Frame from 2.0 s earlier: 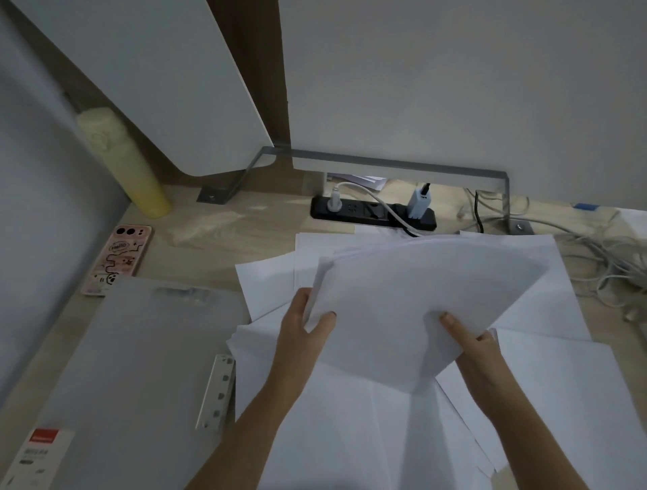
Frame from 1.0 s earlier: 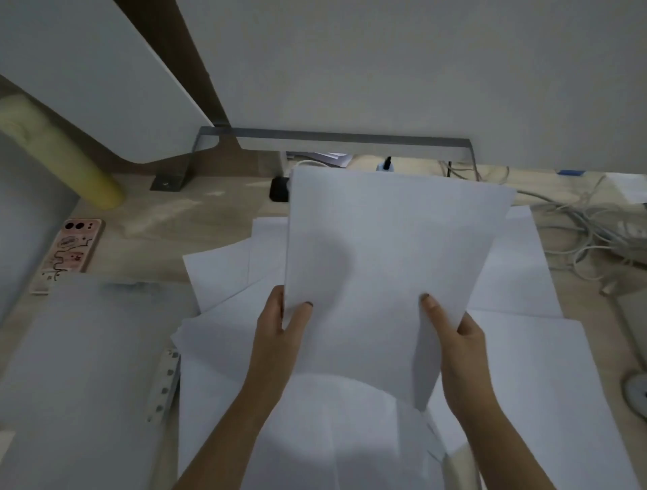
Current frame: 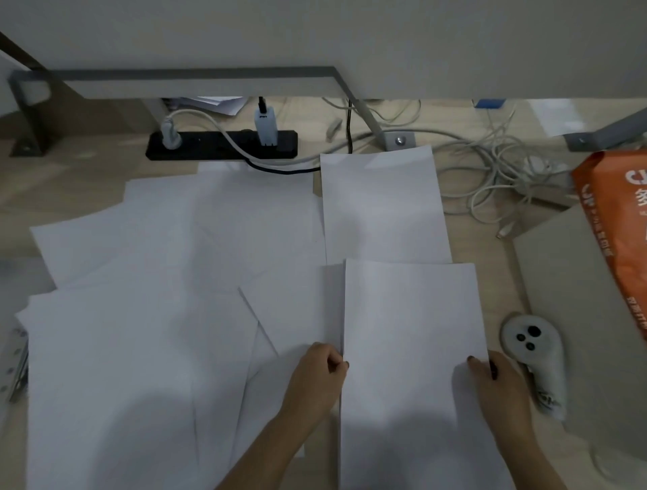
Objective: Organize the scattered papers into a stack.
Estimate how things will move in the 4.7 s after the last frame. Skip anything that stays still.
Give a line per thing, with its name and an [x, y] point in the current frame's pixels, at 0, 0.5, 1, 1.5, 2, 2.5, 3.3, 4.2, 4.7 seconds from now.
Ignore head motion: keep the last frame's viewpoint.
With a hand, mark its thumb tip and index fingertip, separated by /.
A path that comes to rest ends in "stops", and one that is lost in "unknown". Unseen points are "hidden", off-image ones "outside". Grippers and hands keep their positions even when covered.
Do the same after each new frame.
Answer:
bundle of white paper sheets: [417, 372] [413, 373] [414, 373] [396, 351] stops
bundle of white paper sheets: [126, 338] [126, 338] [126, 338] [126, 338] [180, 368] [206, 348] [205, 327] [215, 317] [205, 311]
left hand: [345, 357]/[342, 367] [346, 352]/[340, 359] [341, 355]/[338, 361] [158, 361]/[140, 337] [92, 375]/[79, 359] [68, 348]/[75, 339] [71, 311]/[88, 313] [74, 247]/[107, 251] [75, 306]/[78, 290]
right hand: [473, 357]/[470, 361] [472, 358]/[477, 347] [471, 364]/[477, 352] [301, 347]/[306, 320] [207, 360]/[205, 366] [209, 290]/[224, 273] [204, 305]/[195, 290] [243, 290]/[237, 281] [235, 285]/[243, 265]

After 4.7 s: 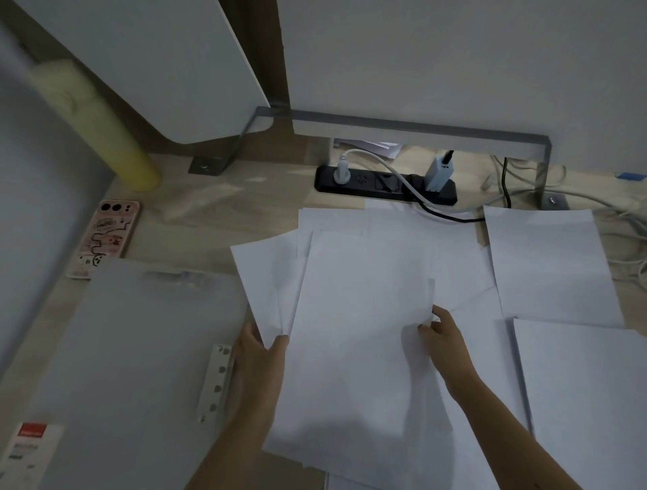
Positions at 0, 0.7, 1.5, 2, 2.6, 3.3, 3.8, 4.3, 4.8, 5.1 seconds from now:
bundle of white paper sheets: [354, 343] [316, 330] [196, 330] [235, 344] [339, 304] [315, 338] [353, 230] [413, 157] [367, 294] [385, 216]
left hand: [290, 331]/[277, 313] [245, 303]/[240, 293] [126, 332]/[121, 320] [172, 323]/[188, 314] [267, 321]/[274, 325] [287, 335]/[277, 326] [280, 288]/[280, 260] [314, 264]/[316, 224] [316, 256]/[313, 232] [292, 210]/[284, 178]
right hand: [424, 327]/[420, 306] [422, 344]/[411, 325] [388, 349]/[401, 317] [386, 269]/[388, 282] [466, 286]/[461, 269] [404, 337]/[416, 315] [453, 268]/[425, 230] [487, 235]/[477, 191] [462, 269]/[429, 222] [450, 243]/[462, 202]

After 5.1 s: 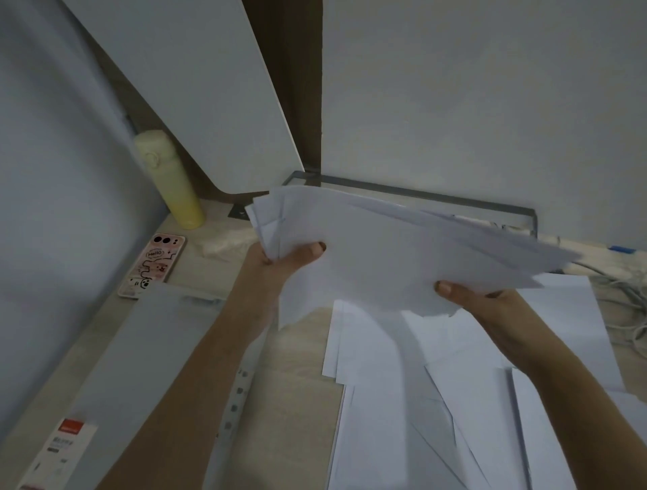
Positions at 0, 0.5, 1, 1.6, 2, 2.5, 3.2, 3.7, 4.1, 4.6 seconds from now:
bundle of white paper sheets: [389, 258] [383, 294] [393, 299] [389, 317] [405, 306] [572, 455] outside outside outside outside
bundle of white paper sheets: [379, 384] [379, 384] [379, 384] [379, 384] [379, 384] [379, 384] [379, 384] [379, 384] [379, 384] [473, 403]
left hand: [324, 250]/[321, 228] [333, 288]/[323, 270] [334, 313]/[339, 301] [317, 322]/[315, 298] [348, 327]/[346, 306] [497, 411]/[488, 439] [529, 451]/[526, 452] [550, 473]/[529, 431] [492, 443]/[477, 410] [361, 357]/[320, 346]
right hand: [441, 286]/[450, 255] [418, 307]/[414, 289] [439, 321]/[434, 290] [429, 341]/[425, 321] [451, 347]/[444, 323] [627, 454]/[627, 484] outside outside [626, 460]/[627, 431] [455, 460]/[469, 402]

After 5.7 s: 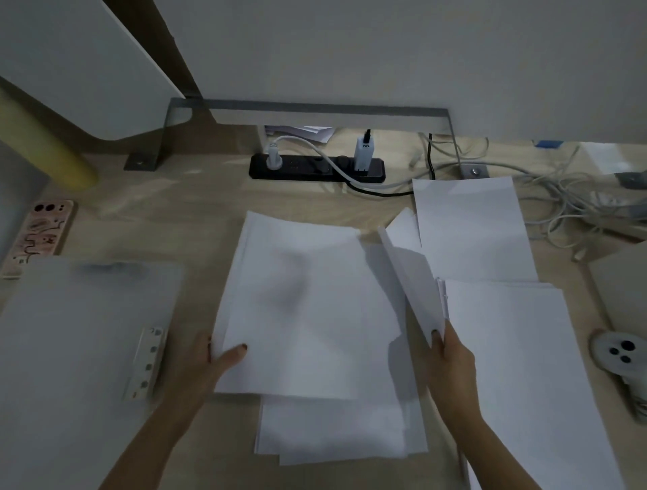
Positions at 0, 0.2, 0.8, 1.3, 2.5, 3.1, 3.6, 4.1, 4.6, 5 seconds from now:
bundle of white paper sheets: [318, 328] [339, 340] [353, 342] [370, 333] [246, 291] [275, 222] [281, 235] [284, 309] [307, 324] [350, 315]
left hand: [246, 344]/[235, 328] [286, 361]/[274, 348] [325, 318]/[324, 313] [355, 313]/[342, 305] [197, 328]/[191, 311] [214, 294]/[212, 270] [213, 280]/[216, 255] [237, 269]/[233, 262] [277, 291]/[282, 284] [314, 278]/[313, 274]
right hand: [437, 334]/[426, 320] [418, 338]/[405, 312] [424, 358]/[442, 334] [434, 366]/[446, 340] [322, 317]/[335, 296] [336, 256]/[325, 225] [346, 249]/[340, 222] [366, 252]/[361, 247] [416, 272]/[433, 261] [423, 267]/[432, 249]

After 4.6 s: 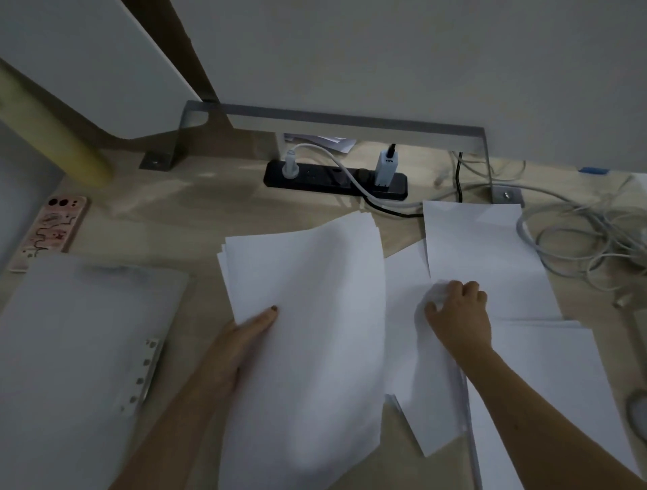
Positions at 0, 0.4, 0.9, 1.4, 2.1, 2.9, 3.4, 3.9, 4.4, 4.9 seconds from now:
bundle of white paper sheets: [546, 404] [546, 404] [546, 404] [546, 404] [546, 404] outside [515, 386] [386, 355] [378, 353] [401, 305]
bundle of white paper sheets: [308, 354] [356, 346] [374, 332] [374, 332] [374, 332] [374, 332] [374, 332] [374, 332] [304, 307] [380, 202]
single white paper sheet: [487, 263] [487, 263] [487, 263] [487, 263] [487, 263] [503, 263] [418, 254] hidden hidden hidden
left hand: [279, 315]/[285, 307] [320, 302]/[320, 297] [400, 298]/[400, 261] [371, 325]/[362, 293] [436, 279]/[418, 261] [461, 285]/[457, 277] [374, 323]/[367, 323] [298, 343]/[282, 320] [329, 317]/[321, 309] [298, 330]/[313, 321]
right hand: [433, 303]/[452, 292] [441, 298]/[453, 279] [435, 289]/[448, 274] [432, 305]/[450, 283] [556, 356]/[591, 344] [606, 381]/[597, 372] [519, 313]/[509, 299] [430, 295]/[419, 293] [416, 326]/[414, 322] [452, 336]/[448, 312]

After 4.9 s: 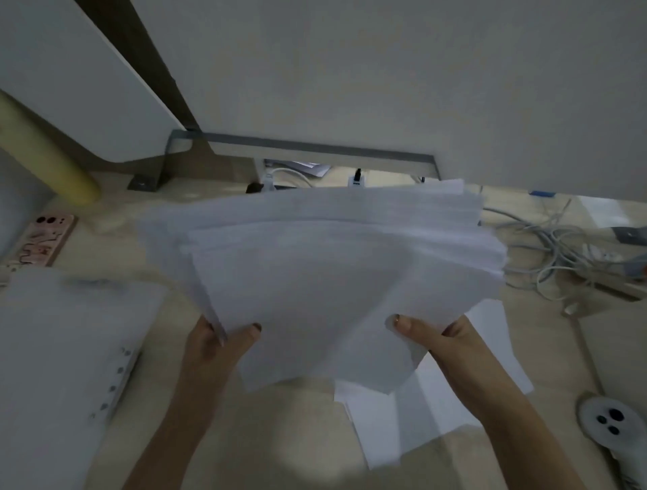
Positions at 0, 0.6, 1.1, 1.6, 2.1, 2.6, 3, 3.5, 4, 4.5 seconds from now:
bundle of white paper sheets: [329, 293] [351, 340] [333, 333] [260, 335] [213, 375] stops
thin bundle of white paper sheets: [430, 394] [430, 394] [430, 394] [430, 394] [430, 394] [438, 348] [457, 344] [466, 326] [601, 319] [531, 332]
left hand: [259, 330]/[269, 319] [294, 347]/[276, 334] [248, 359]/[247, 319] [212, 331]/[203, 312] [169, 363]/[150, 340] [372, 301]/[372, 270] [388, 317]/[359, 287] [375, 331]/[347, 308] [388, 289]/[393, 266] [390, 305]/[386, 279]
right hand: [386, 327]/[384, 307] [376, 349]/[386, 323] [384, 336]/[395, 319] [319, 330]/[314, 318] [385, 403]/[373, 394] [474, 439]/[481, 438] [478, 401]/[496, 406] [471, 352]/[463, 332] [527, 313]/[543, 291] [507, 320]/[501, 297]

